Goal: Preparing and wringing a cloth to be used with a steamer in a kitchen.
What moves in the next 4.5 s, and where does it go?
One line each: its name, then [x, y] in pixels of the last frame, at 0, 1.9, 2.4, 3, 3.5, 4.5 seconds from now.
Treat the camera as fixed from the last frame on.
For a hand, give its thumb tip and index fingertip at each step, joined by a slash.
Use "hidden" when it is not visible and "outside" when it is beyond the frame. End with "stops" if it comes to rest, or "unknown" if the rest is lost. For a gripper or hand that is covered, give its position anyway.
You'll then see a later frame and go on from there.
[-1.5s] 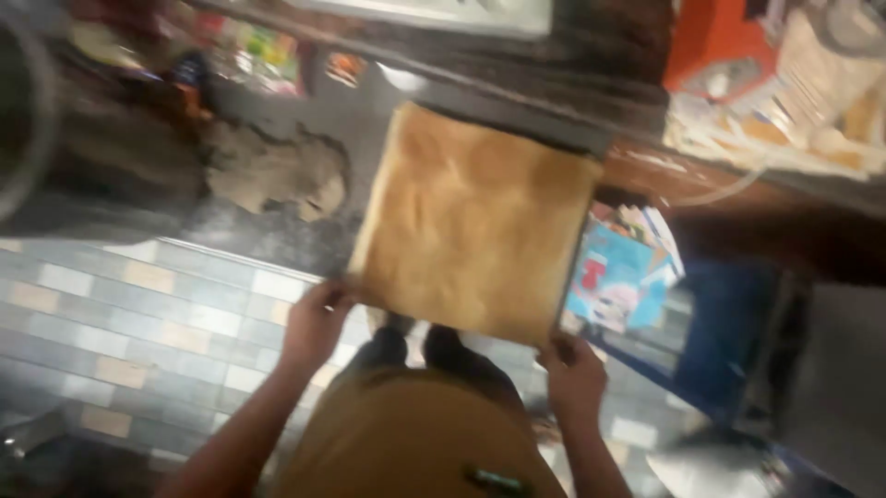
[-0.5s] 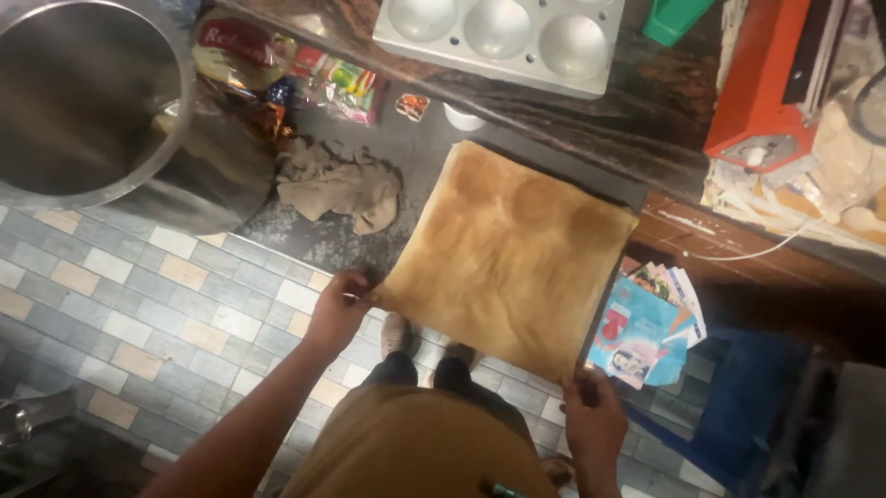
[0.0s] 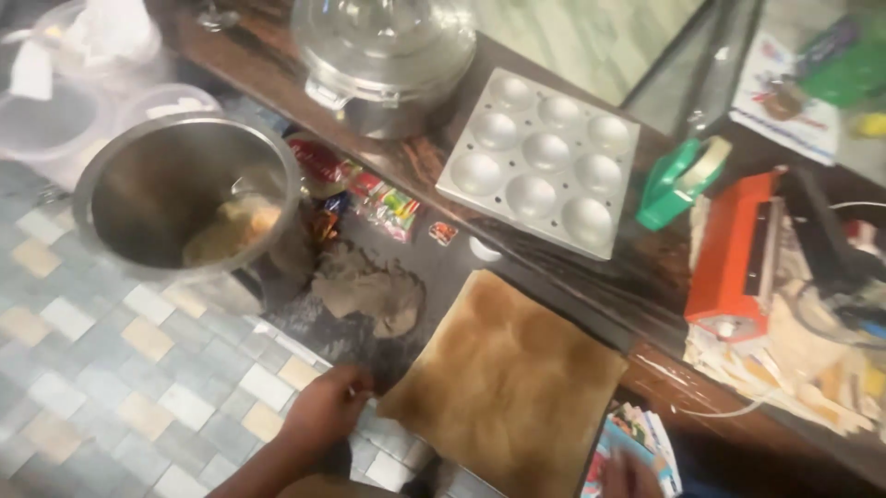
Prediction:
pale beige square cloth: hidden hidden hidden [90, 97] [124, 161] [159, 142]
left hand: [367, 396]/[366, 390] [384, 393]/[392, 371] [139, 330]/[151, 318] [89, 169]/[90, 121] [96, 129]/[105, 109] [107, 131]/[114, 112]

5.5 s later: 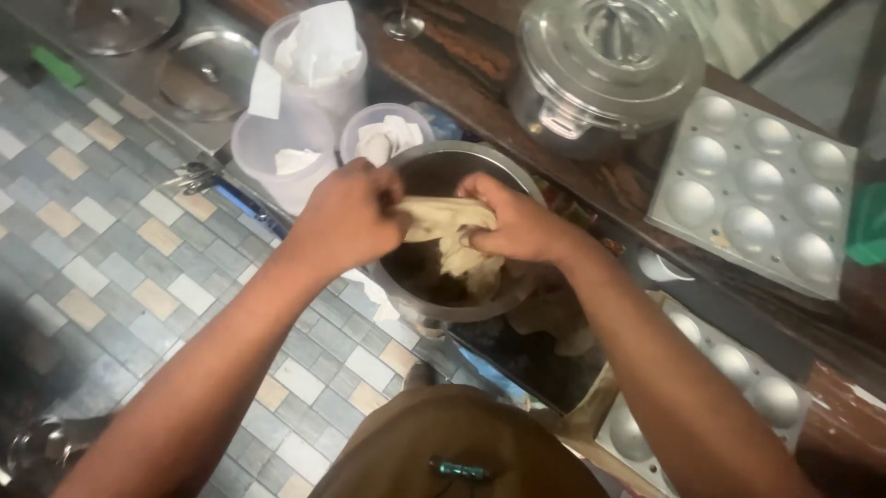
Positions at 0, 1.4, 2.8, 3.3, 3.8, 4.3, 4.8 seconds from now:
pale beige square cloth: [450, 228] [440, 233] [464, 231] [453, 241] [478, 215] [478, 202] [474, 210]
left hand: [411, 220]/[403, 202] [442, 245]/[445, 238] [454, 229]/[459, 211] [454, 254]/[461, 250] [460, 231]/[465, 187] [468, 208]/[468, 196] [473, 224]/[468, 206]
right hand: [470, 235]/[451, 195] [465, 210]/[469, 203] [464, 261]/[463, 252] [468, 218]/[477, 209] [481, 234]/[490, 225] [468, 230]/[477, 227] [486, 197]/[492, 189]

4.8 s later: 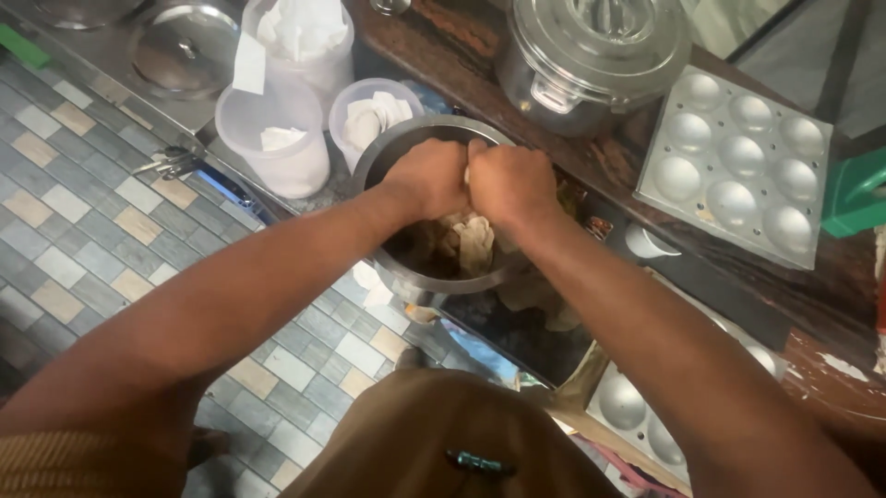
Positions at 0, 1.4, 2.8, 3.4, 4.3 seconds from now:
pale beige square cloth: [468, 177] outside outside outside outside
left hand: [467, 191]/[461, 174] outside outside outside outside
right hand: [479, 164]/[485, 156] outside outside outside outside

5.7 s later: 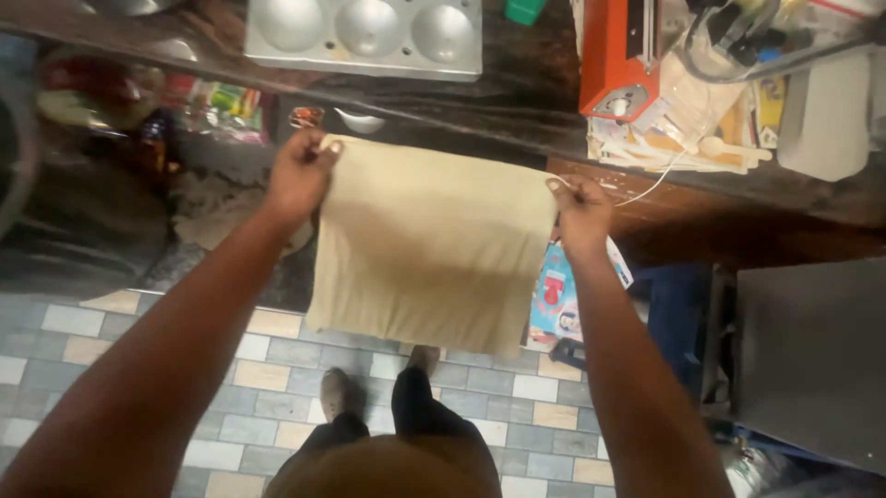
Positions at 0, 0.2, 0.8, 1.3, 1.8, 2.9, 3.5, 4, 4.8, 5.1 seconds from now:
pale beige square cloth: [432, 246] [429, 245] [426, 256] [304, 248] stops
nine-cup metal idli tray: [367, 30] [367, 30] [367, 30] [367, 30] outside [336, 30] [392, 252] outside stops
left hand: [337, 147]/[332, 145] [339, 137]/[335, 139] [354, 144]/[339, 140] [313, 194]/[312, 185] [250, 34]/[246, 26] [246, 196]/[256, 186] [302, 322]/[311, 286] [148, 303]/[155, 266] outside outside
right hand: [549, 184]/[555, 180] [545, 174]/[549, 173] [541, 172]/[541, 174] [541, 203]/[544, 205] [473, 44]/[493, 46] [499, 200]/[527, 158] [478, 338]/[507, 304] [183, 297]/[176, 270] outside outside

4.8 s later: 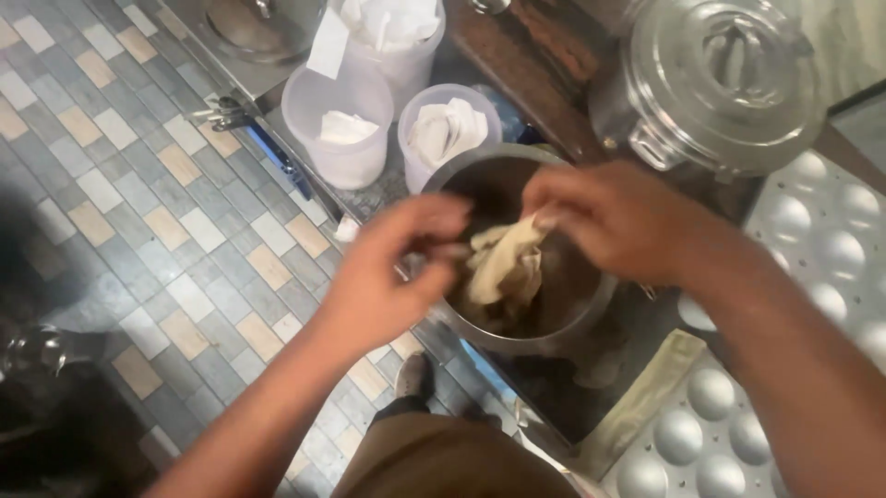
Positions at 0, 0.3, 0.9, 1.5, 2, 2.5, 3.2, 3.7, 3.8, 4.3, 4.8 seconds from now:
crumpled pale beige cloth: [504, 259] [577, 208] [566, 236] [489, 259] [485, 266] [590, 209] [522, 248] [525, 240] [531, 239] [541, 282] [548, 277]
left hand: [442, 265]/[460, 212] [536, 252]/[539, 175] [505, 265]/[482, 178] [483, 237]/[489, 196] [433, 263]/[458, 244] [591, 259]/[604, 196] [520, 230]/[521, 196] [521, 224]/[518, 191] [510, 238]/[513, 190] [519, 250]/[526, 225] [522, 253]/[538, 224]
right hand: [545, 220]/[535, 212] [634, 161]/[635, 140] [625, 224]/[617, 182] [462, 245]/[461, 223] [431, 283]/[418, 274] [656, 199]/[635, 160] [547, 273]/[597, 178] [505, 259]/[493, 214] [510, 260]/[499, 210] [519, 284]/[496, 257] [514, 272]/[506, 255]

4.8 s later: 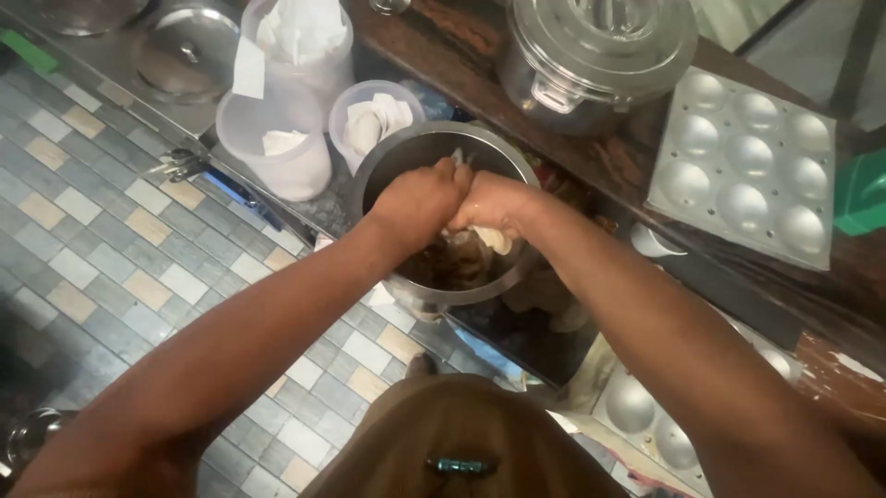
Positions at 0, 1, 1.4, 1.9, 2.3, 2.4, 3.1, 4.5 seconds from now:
crumpled pale beige cloth: [478, 225] [462, 207] [448, 202] [453, 201] [474, 177] [528, 197] outside outside
left hand: [447, 207]/[455, 177] [449, 185]/[454, 169] [439, 214]/[432, 213] [444, 214]/[445, 204] [469, 208]/[475, 163] [498, 220]/[505, 166] outside outside
right hand: [447, 228]/[438, 215] [453, 217]/[462, 214] [459, 171]/[464, 169] [456, 164]/[464, 162] [481, 201]/[486, 158] [537, 229]/[547, 171] outside outside

